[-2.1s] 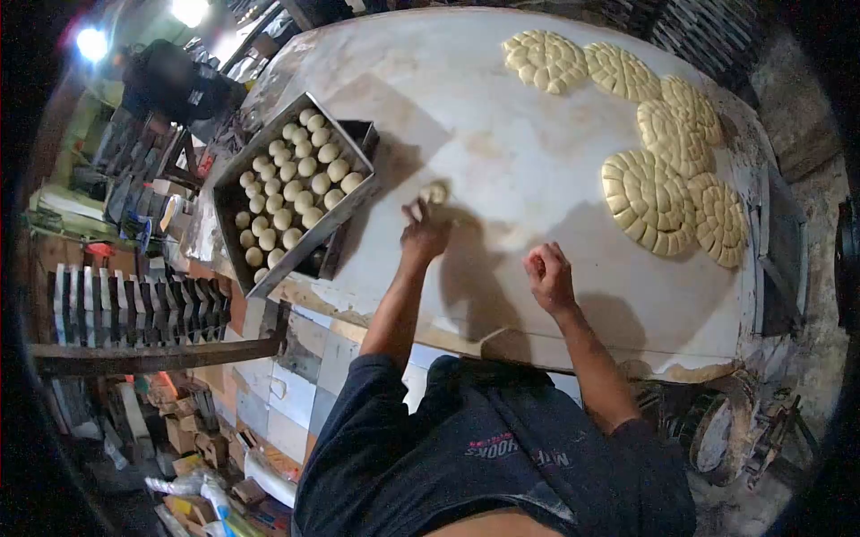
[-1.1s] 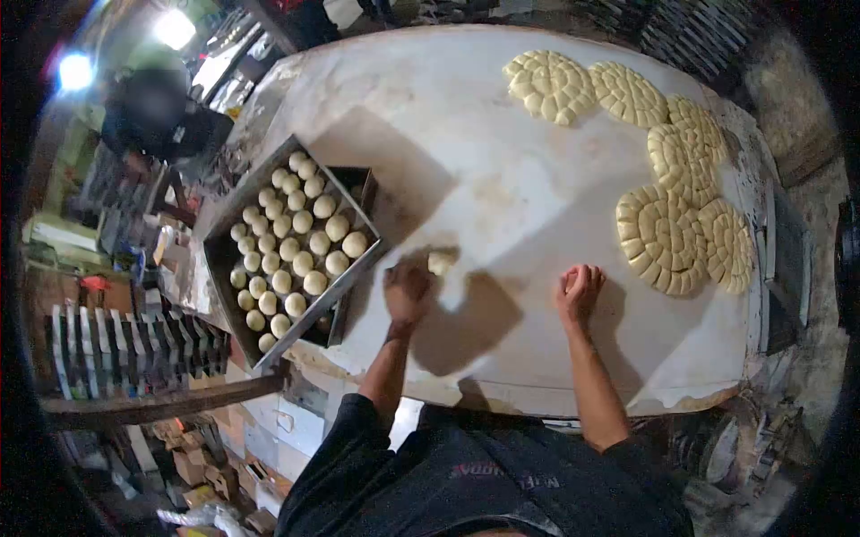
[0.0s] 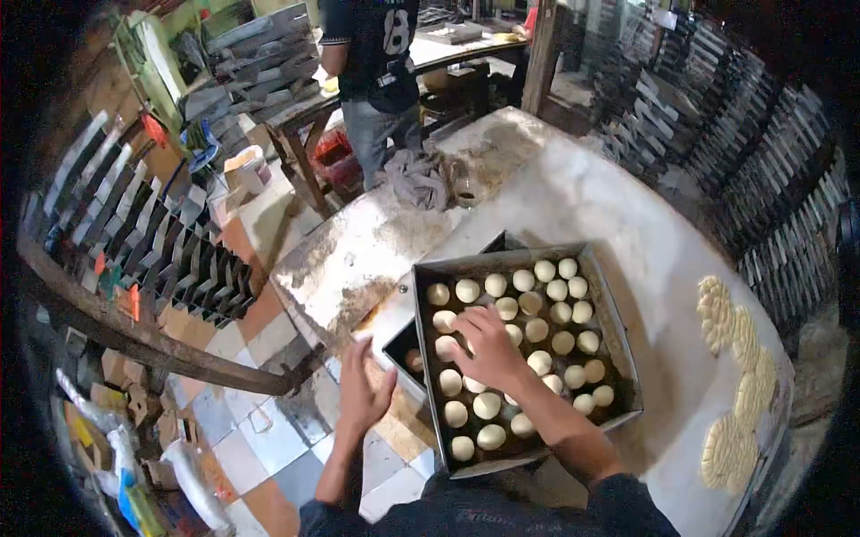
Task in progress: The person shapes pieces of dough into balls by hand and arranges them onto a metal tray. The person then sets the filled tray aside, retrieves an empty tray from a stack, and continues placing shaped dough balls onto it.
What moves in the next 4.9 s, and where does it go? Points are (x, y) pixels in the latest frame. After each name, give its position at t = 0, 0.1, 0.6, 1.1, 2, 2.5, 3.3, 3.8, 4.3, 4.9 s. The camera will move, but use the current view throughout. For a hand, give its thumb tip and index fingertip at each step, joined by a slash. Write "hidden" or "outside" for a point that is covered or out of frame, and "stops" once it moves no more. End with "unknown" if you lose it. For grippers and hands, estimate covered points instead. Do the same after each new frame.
metal tray filled with dough balls: (521, 356) (521, 356) (538, 359) (545, 373) (526, 359) (577, 220) (586, 193) stops
metal tray filled with dough balls: (410, 357) (410, 357) (410, 357) (410, 357) (410, 357) (410, 357) (410, 357) (410, 357) (524, 339) (596, 160)
left hand: (392, 366)/(369, 335) (397, 407)/(369, 377) (459, 432)/(423, 405) outside (309, 531)/(311, 512) (319, 475)/(320, 459) (315, 450)/(320, 435) (390, 308)/(397, 286) (420, 313)/(451, 290) (348, 156)/(369, 151)
right hand: (452, 342)/(454, 326) (507, 354)/(509, 339) (648, 438)/(658, 426) (531, 499)/(528, 501) (555, 453)/(545, 431) (608, 266)/(598, 259) (611, 218)/(602, 220) (573, 421)/(588, 421) (562, 460)/(560, 452) (652, 235)/(646, 247)

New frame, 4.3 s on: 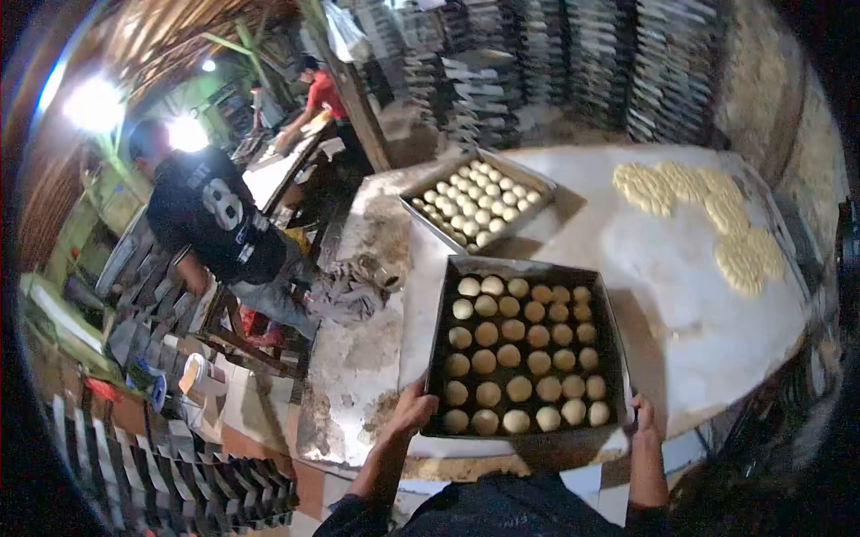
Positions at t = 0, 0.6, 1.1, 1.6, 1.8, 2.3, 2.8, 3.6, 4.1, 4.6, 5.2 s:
metal tray filled with dough balls: (524, 352) (472, 184) (479, 194) stops
left hand: (435, 400)/(442, 365) (285, 332)/(296, 314) outside outside outside unknown
right hand: (632, 395)/(625, 391) (551, 195)/(553, 206) (527, 197)/(526, 202) (478, 149)/(486, 153) (258, 202)/(257, 199) (97, 458)/(87, 454) unknown

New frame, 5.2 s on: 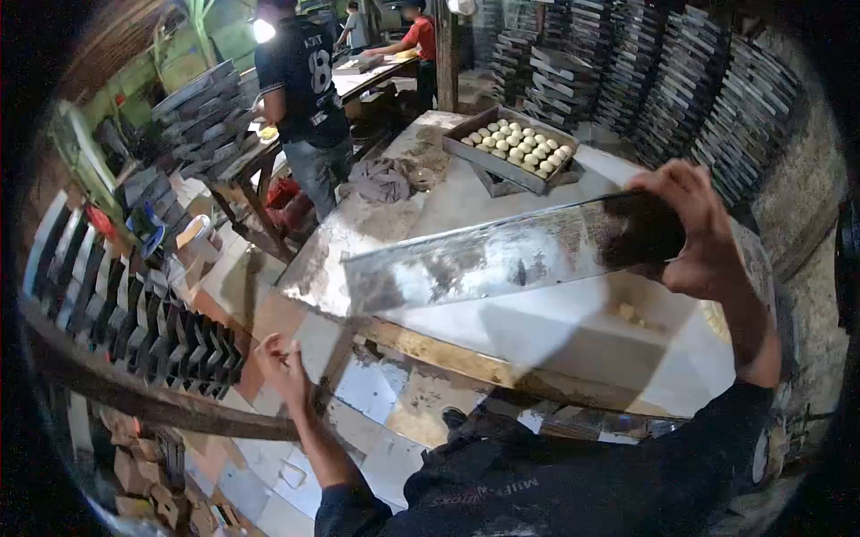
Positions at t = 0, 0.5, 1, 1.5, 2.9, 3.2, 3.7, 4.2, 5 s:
metal tray with dark round marks: (511, 252) (547, 323) (549, 328) (522, 321) (529, 316) stops
left hand: (294, 339)/(278, 333) outside/(443, 535) (449, 491)/(437, 491) (541, 395)/(510, 397) (545, 259)/(532, 257) (549, 253)/(539, 257) (542, 294)/(532, 284) (522, 310)/(507, 313) (493, 492)/(477, 490)
right hand: (642, 260)/(639, 180) (629, 344)/(639, 310) (594, 391)/(592, 382) (664, 357)/(668, 343) (673, 333)/(676, 333) stops

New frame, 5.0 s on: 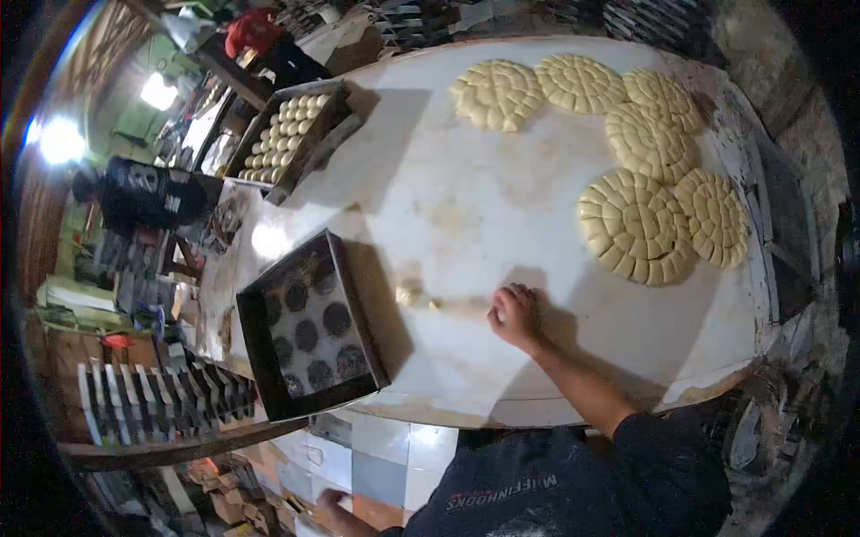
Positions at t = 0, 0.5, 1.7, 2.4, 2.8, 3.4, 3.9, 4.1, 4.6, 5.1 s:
pale dough ball: hidden hidden (502, 144) (495, 320) (406, 353) (416, 331) (428, 305) (444, 335) (443, 359) (427, 362)
pale dough ball: hidden hidden hidden (530, 306) (579, 332) (590, 331) (584, 340) (593, 356) (566, 357) (540, 312)
left hand: (325, 478)/(318, 474) (507, 230)/(494, 214) (514, 132)/(512, 143) (504, 318)/(496, 300) (407, 349)/(407, 344) (443, 320)/(425, 315) (442, 293)/(439, 286) (457, 326)/(457, 319) (457, 356)/(453, 345) (441, 361)/(442, 352)
right hand: (496, 305)/(500, 300) (533, 138)/(536, 133) (510, 129)/(512, 137) (526, 310)/(534, 294) (583, 322)/(587, 319) (577, 319)/(581, 312) (571, 348)/(572, 339) (581, 360)/(584, 352) (553, 356)/(554, 348) (528, 304)/(533, 299)

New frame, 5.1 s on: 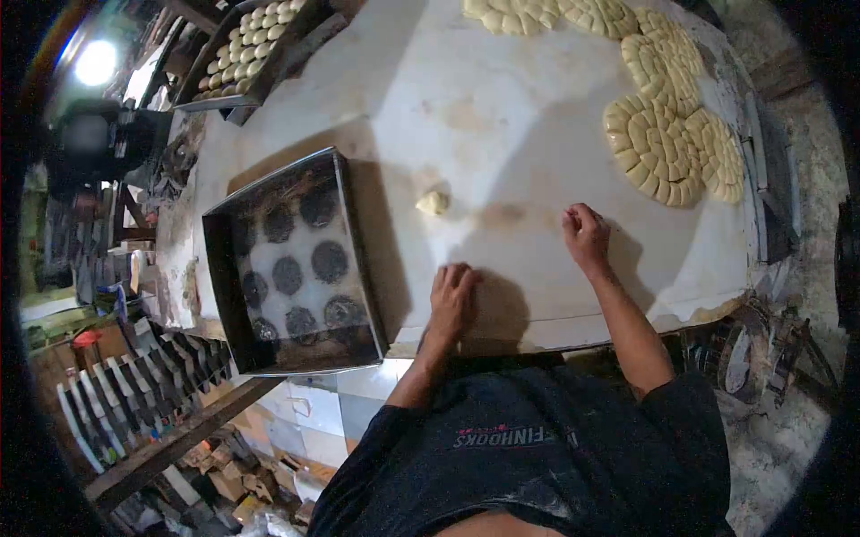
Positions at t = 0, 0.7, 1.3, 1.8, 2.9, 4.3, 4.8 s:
small irregular dough lump: (433, 203) (453, 259) (580, 247) (505, 185) stops
pale dough ball: (456, 286) (427, 273) (580, 279) (535, 295) (484, 303) (494, 249) (354, 333)
pale dough ball: (576, 224) hidden hidden (585, 292) (610, 279) (578, 225) (391, 317)
left hand: (471, 283)/(474, 272) (445, 256)/(447, 244) (591, 283)/(591, 282) (558, 290)/(545, 270) (503, 293)/(500, 283) (499, 248)/(500, 232) (355, 329)/(334, 310)
right hand: (564, 215)/(568, 210) (453, 256)/(458, 252) (598, 246)/(601, 242) (559, 291)/(573, 284) (594, 272)/(602, 266) (570, 220)/(572, 215) (387, 322)/(378, 299)

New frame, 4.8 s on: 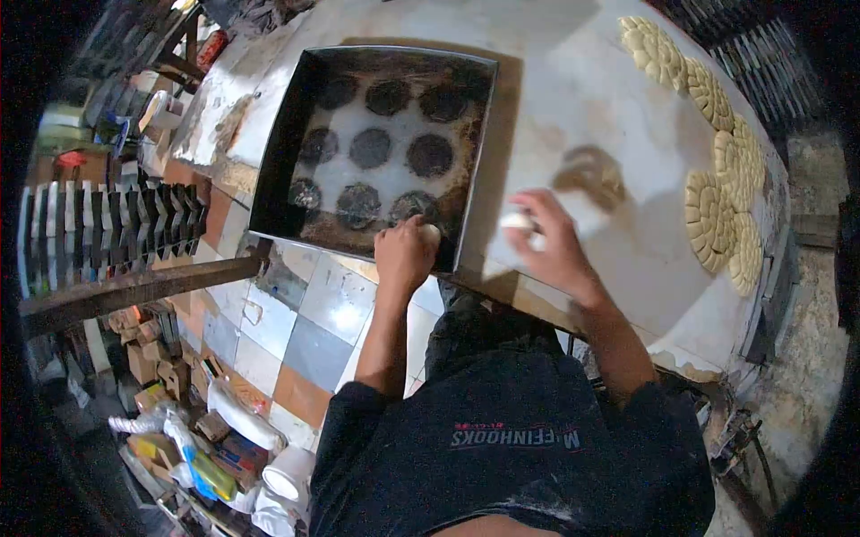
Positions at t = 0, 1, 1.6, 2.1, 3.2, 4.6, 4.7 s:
pale dough ball: (519, 224) hidden hidden hidden hidden (434, 213) (434, 213)
pale dough piece: hidden hidden (644, 47) (601, 51) (624, 56) (551, 251) (544, 228)
pale dough piece: hidden hidden hidden hidden (668, 245) (640, 316) (657, 296)
left hand: (431, 232)/(420, 202) (631, 39)/(621, 39) (651, 36)/(650, 41) (602, 51)/(585, 56) (627, 47)/(623, 47) (561, 267)/(565, 244) (562, 217)/(556, 191)
right hand: (512, 228)/(514, 202) (668, 253)/(672, 251) (655, 257)/(661, 254) (659, 250)/(663, 250) (661, 243)/(666, 233) (636, 311)/(643, 307) (653, 290)/(662, 286)

